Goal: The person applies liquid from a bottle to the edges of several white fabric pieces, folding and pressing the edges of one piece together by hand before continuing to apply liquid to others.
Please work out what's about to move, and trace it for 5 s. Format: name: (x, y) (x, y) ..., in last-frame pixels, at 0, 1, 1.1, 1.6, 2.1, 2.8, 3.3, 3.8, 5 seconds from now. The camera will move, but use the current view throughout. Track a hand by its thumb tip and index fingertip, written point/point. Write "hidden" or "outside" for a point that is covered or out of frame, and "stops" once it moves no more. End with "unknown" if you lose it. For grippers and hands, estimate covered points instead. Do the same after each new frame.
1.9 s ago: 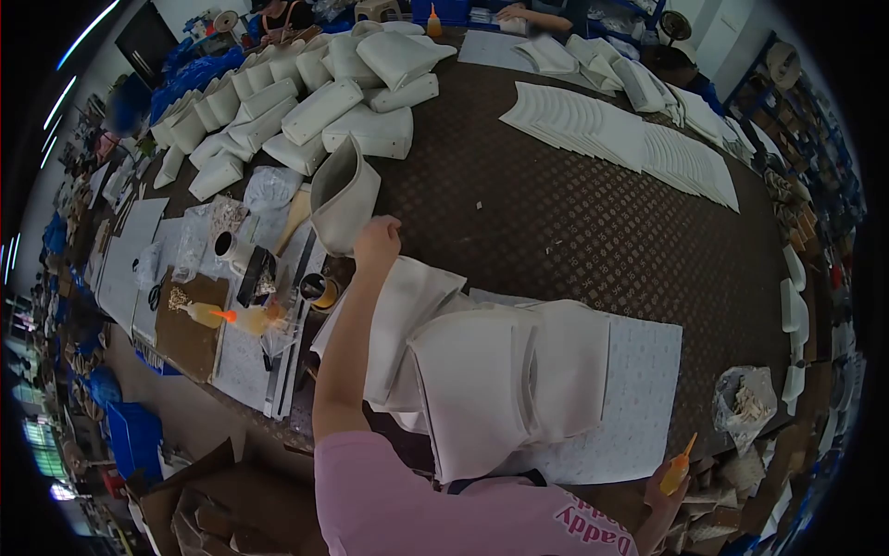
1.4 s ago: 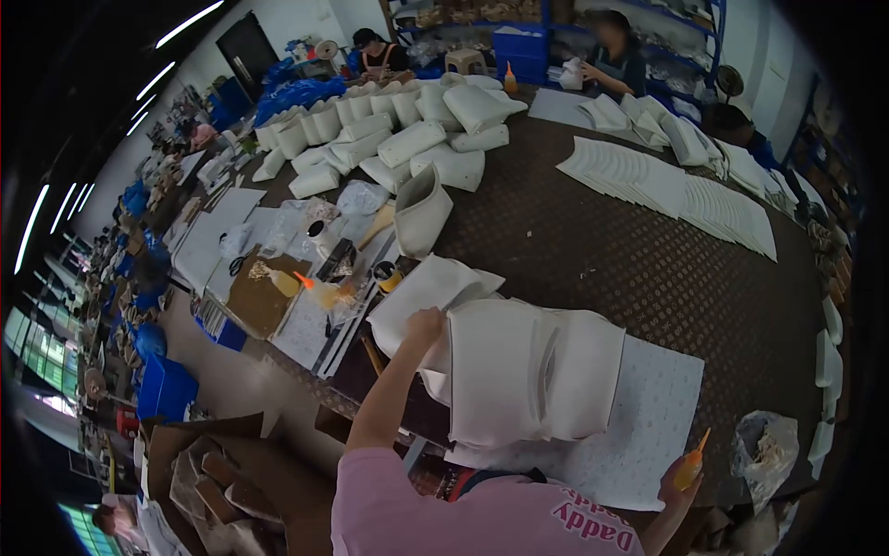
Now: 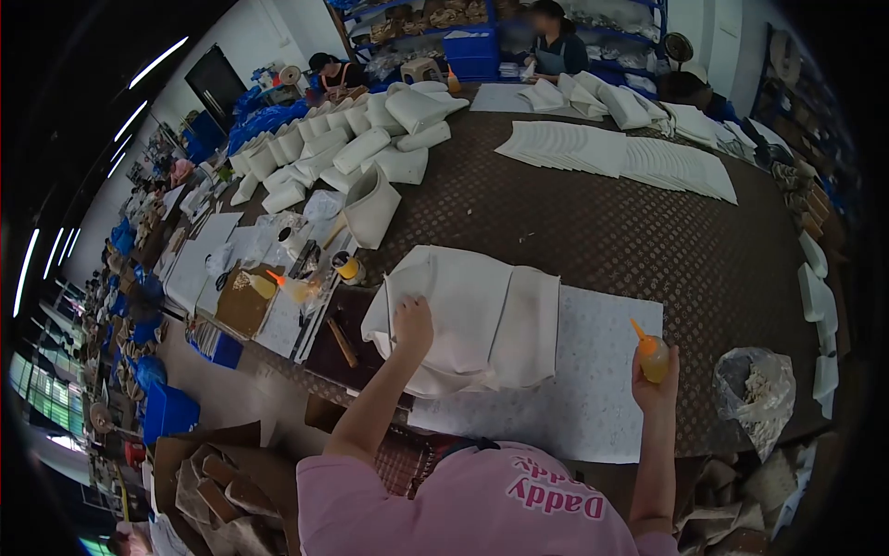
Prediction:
glue squeeze bottle with orange nozzle: (653, 357) (627, 378) (628, 373) (661, 276) (663, 259) (679, 268) (681, 275) (658, 267) (666, 293)
white fabric pouch piece: (465, 311) (467, 315) (477, 310) (558, 310) (552, 325) (556, 300) (537, 309) (538, 327) (541, 322)
left hand: (427, 317)/(419, 304) (435, 336)/(420, 325) (445, 333)/(434, 322) (503, 276)/(529, 279) (514, 340)/(530, 336) (514, 303)/(535, 301) (530, 326)/(547, 325) (535, 346)/(553, 351) (533, 330)/(561, 340)
right hand: (677, 345)/(655, 343) (650, 370)/(630, 362) (651, 367)/(631, 359) (685, 269)/(663, 263) (678, 251)/(674, 254) (691, 265)/(695, 258) (670, 275)/(717, 259) (641, 267)/(686, 250) (658, 280)/(693, 284)

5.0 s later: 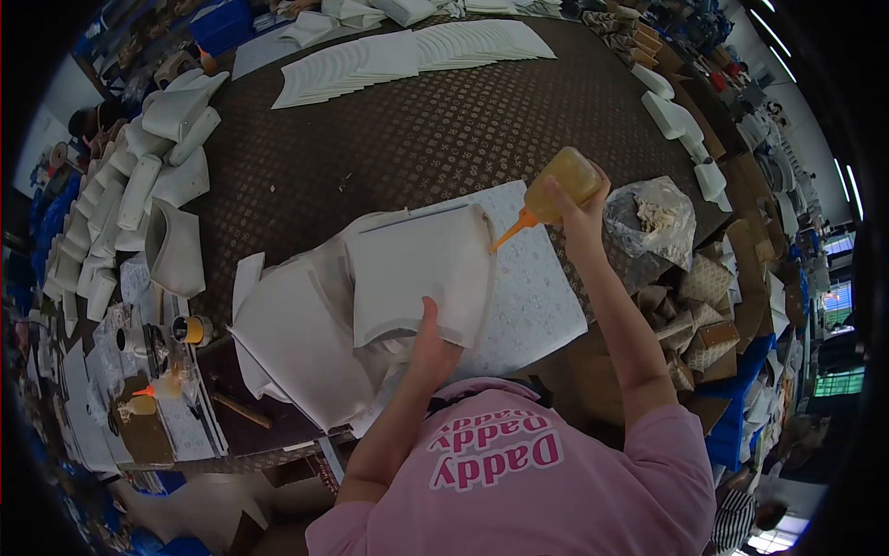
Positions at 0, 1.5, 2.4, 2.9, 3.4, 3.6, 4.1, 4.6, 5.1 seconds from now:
glue squeeze bottle with orange nozzle: (561, 188) (564, 185) (577, 264) (615, 243) (610, 182) (581, 177) (539, 174) (532, 170) (534, 181)
white fabric pouch piece: (421, 277) (424, 281) (427, 264) (437, 239) (431, 309) (422, 315) (411, 331) stops
left hand: (423, 297)/(457, 286) (407, 307)/(443, 293) (415, 288)/(445, 274) (450, 286)/(432, 249) (428, 254)/(424, 247) (423, 248)/(419, 248) (422, 261)/(421, 260) (418, 261)/(418, 259) (415, 256)/(417, 255)
right hand: (550, 180)/(585, 165) (556, 181)/(592, 167) (569, 267)/(609, 239) (643, 243)/(609, 224) (621, 188)/(621, 159) (580, 183)/(608, 148) (529, 182)/(575, 130) (522, 177)/(564, 131) (535, 176)/(547, 151)

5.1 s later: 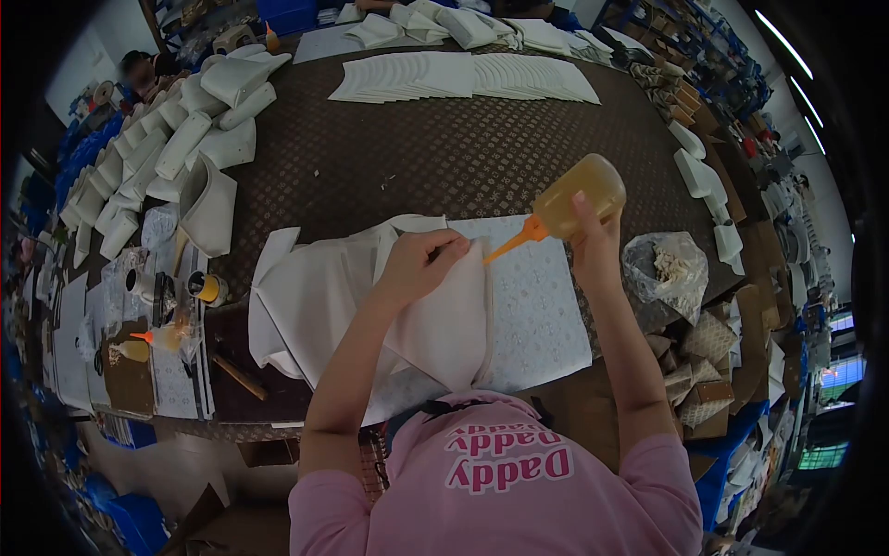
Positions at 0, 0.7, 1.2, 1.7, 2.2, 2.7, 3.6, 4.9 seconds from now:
glue squeeze bottle with orange nozzle: (576, 199) (575, 192) (563, 200) (549, 241) (537, 297) (539, 189) (517, 212) (520, 273)
white fabric pouch piece: (439, 314) (437, 317) (435, 306) (435, 295) (428, 285) (429, 307) (425, 304) (435, 292)
left hand: (462, 246)/(461, 247) (457, 252)/(457, 252) (451, 242)/(447, 248) (442, 224)/(442, 227) (432, 215)/(428, 219) (435, 244)/(431, 254) (423, 238)/(419, 248) (421, 226)/(417, 230)
right hand: (580, 192)/(590, 176) (573, 188)/(594, 171) (552, 200)/(596, 170) (530, 251)/(578, 200) (509, 320)/(571, 262) (529, 186)/(571, 166) (504, 221)/(540, 169) (500, 296)/(531, 232)

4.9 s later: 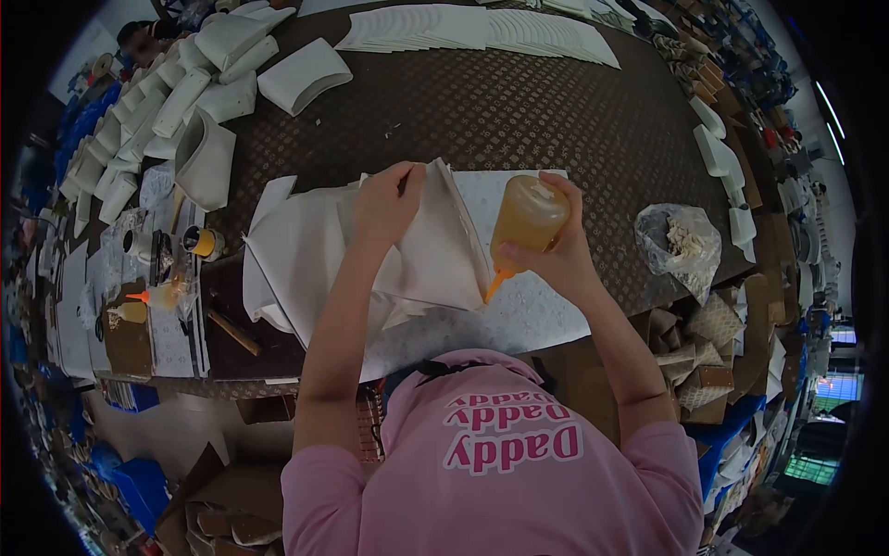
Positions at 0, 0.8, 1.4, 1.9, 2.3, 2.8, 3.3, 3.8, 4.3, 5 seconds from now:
glue squeeze bottle with orange nozzle: (528, 224) (549, 135) (621, 189) (655, 250) (689, 259) (727, 218) (663, 157) (642, 166) (615, 164) (639, 208)
white fabric pouch piece: (433, 242) (437, 261) (447, 202) (450, 204) (481, 151) (488, 147) (486, 218) (484, 231) (482, 233) (490, 221)
left hand: (421, 169)/(416, 174) (443, 198)/(440, 198) (419, 150)/(409, 148) (478, 221)/(437, 230) (395, 124)/(415, 128) (422, 136)/(464, 130) (472, 239)/(486, 233) (482, 256)/(500, 259) (493, 256)/(510, 260) (499, 238)/(520, 240)
right hand: (504, 247)/(542, 179) (526, 149)/(580, 97) (644, 185)/(619, 170) (679, 253)/(660, 238) (708, 263)/(692, 247) (739, 221)/(736, 212) (655, 158)/(692, 144) (630, 163)/(672, 150) (592, 172)/(638, 142) (634, 204)/(667, 193)

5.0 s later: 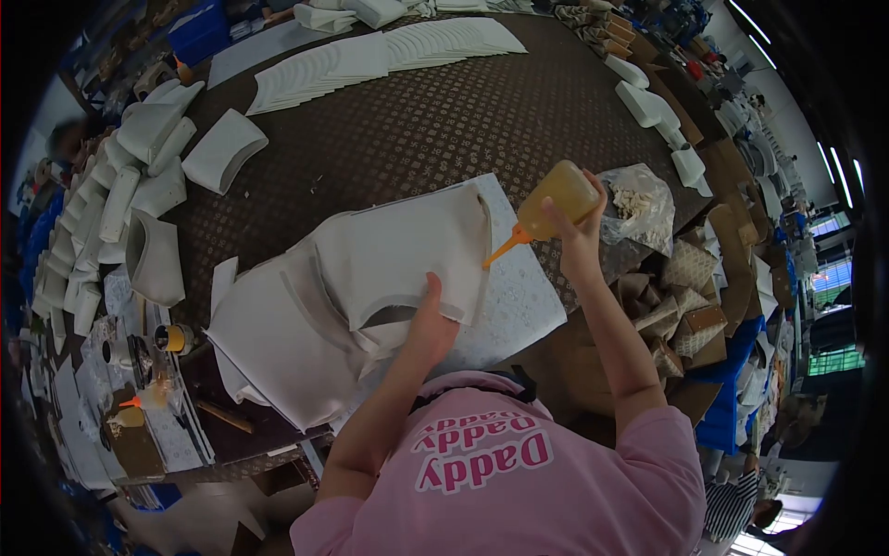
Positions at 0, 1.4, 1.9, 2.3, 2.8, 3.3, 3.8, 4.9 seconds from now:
glue squeeze bottle with orange nozzle: (557, 202) (539, 154) (553, 207) (552, 261) (631, 182) (549, 145) (539, 151) (545, 238)
white fabric pouch piece: (415, 259) (407, 262) (406, 250) (414, 243) (399, 214) (409, 316) (414, 314) (408, 283)
left hand: (426, 274)/(451, 266) (401, 288)/(431, 273) (409, 272)/(439, 261) (409, 260)/(440, 250) (387, 220)/(381, 196) (418, 246)/(422, 239) (423, 245)/(428, 241) (403, 209)/(408, 207)
right hand: (548, 201)/(584, 175) (523, 153)/(572, 132) (541, 208)/(583, 181) (549, 261)/(577, 233) (656, 184)/(635, 162) (543, 148)/(576, 117) (530, 152)/(570, 116) (535, 242)/(581, 201)

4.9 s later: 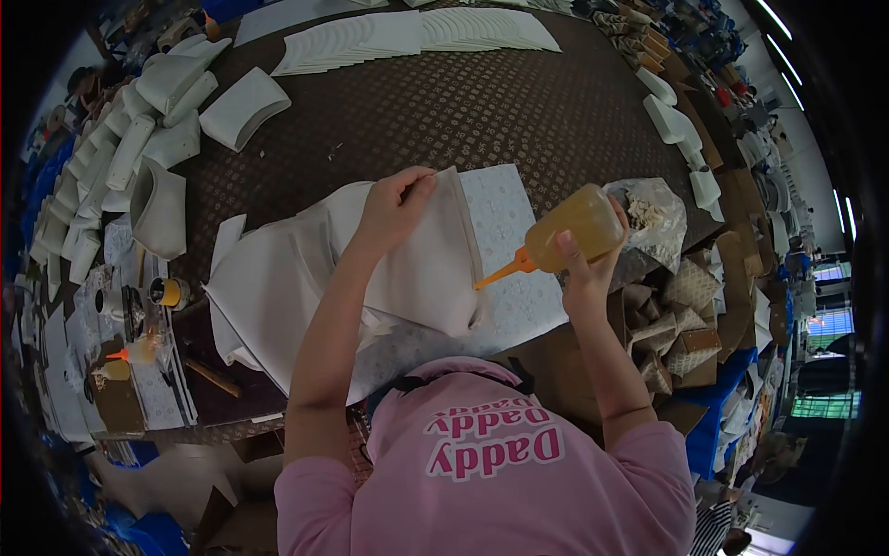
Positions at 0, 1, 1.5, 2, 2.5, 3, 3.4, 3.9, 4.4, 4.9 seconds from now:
glue squeeze bottle with orange nozzle: (572, 231) (566, 128) (558, 160) (565, 193) (553, 227) (574, 197) (547, 214) (566, 158) (557, 163) (552, 170)
left hand: (431, 182)/(435, 181) (445, 206)/(449, 206) (436, 199)/(440, 198) (430, 185)/(434, 186) (426, 180)/(427, 181) (434, 191)/(434, 188) (434, 193)/(435, 192) (436, 198)/(439, 196) stops
right hand: (564, 232)/(610, 201) (552, 124)/(604, 113) (538, 168)/(586, 130) (545, 208)/(586, 165) (531, 241)/(581, 187) (554, 206)/(598, 160) (525, 234)/(570, 160) (547, 167)/(598, 130) (541, 171)/(589, 132) (531, 192)/(577, 125)

